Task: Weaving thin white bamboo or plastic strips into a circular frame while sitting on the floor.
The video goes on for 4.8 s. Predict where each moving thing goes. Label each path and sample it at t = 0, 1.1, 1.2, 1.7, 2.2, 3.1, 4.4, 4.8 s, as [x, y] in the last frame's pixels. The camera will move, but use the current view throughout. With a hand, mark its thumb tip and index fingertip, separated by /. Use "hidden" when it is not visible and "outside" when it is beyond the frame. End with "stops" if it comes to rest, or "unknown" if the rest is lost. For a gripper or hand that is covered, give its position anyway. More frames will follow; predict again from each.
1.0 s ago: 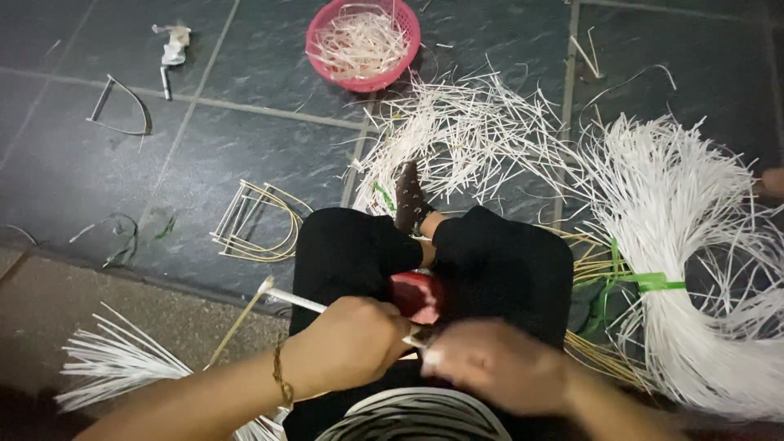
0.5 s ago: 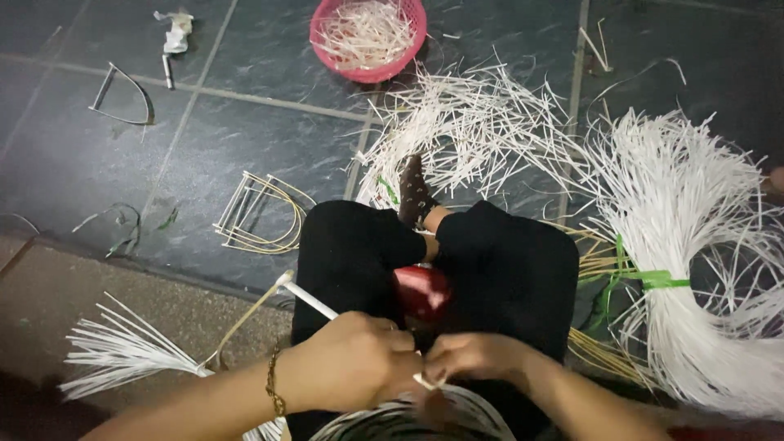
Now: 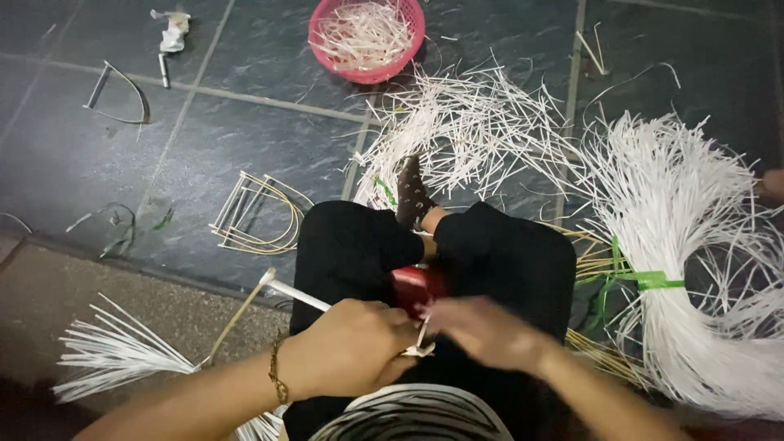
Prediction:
U-shaped bamboo frame with white crossbar: [304, 349] [316, 324] [321, 326] [323, 331] [333, 328] [317, 352] [328, 345] [321, 345]
thin white wrapping strip: [423, 332] [309, 244] [318, 253] [332, 244] [327, 267] [393, 233] [463, 244] [427, 365]
left hand: [409, 361]/[417, 342] [354, 272]/[361, 265] [365, 283]/[372, 275] [373, 294]/[383, 288] [371, 301]/[373, 293] [392, 322]/[396, 315] [406, 323]/[411, 315] [413, 310]/[405, 293]
right hand: [442, 331]/[429, 324] [401, 309]/[395, 301] [396, 304]/[388, 294] [392, 308]/[380, 305] [391, 317]/[377, 306] [386, 266]/[397, 274] [437, 293]/[427, 304] [426, 341]/[410, 320]

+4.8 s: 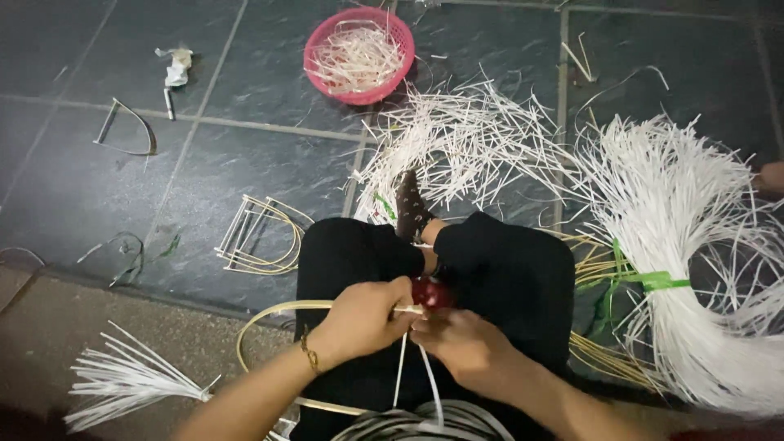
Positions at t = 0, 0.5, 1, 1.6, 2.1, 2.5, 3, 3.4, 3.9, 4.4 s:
U-shaped bamboo frame with white crossbar: [325, 355] [329, 359] [315, 349] [340, 353] [338, 353] [343, 352] [351, 355] [353, 362] [349, 361] [346, 359]
thin white wrapping strip: [430, 371] [429, 231] [419, 363] [435, 244] [404, 318] [410, 329] [406, 312] [416, 332] [410, 306] [384, 343]
left hand: [414, 317]/[406, 300] [407, 336]/[414, 332] [404, 312]/[406, 299] [403, 307]/[398, 295] [401, 302]/[406, 299] [413, 305]/[407, 302] [416, 311]/[404, 306] [399, 311]/[401, 296] [393, 301]/[399, 291] [389, 294]/[400, 287]
right hand: [429, 347]/[412, 327] [416, 284]/[420, 299] [424, 351]/[412, 332] [432, 253]/[419, 254] [429, 314]/[420, 307] [419, 295]/[423, 285] [412, 286]/[415, 299] [407, 293]/[408, 290] [414, 319]/[411, 310] [381, 410]/[390, 404]

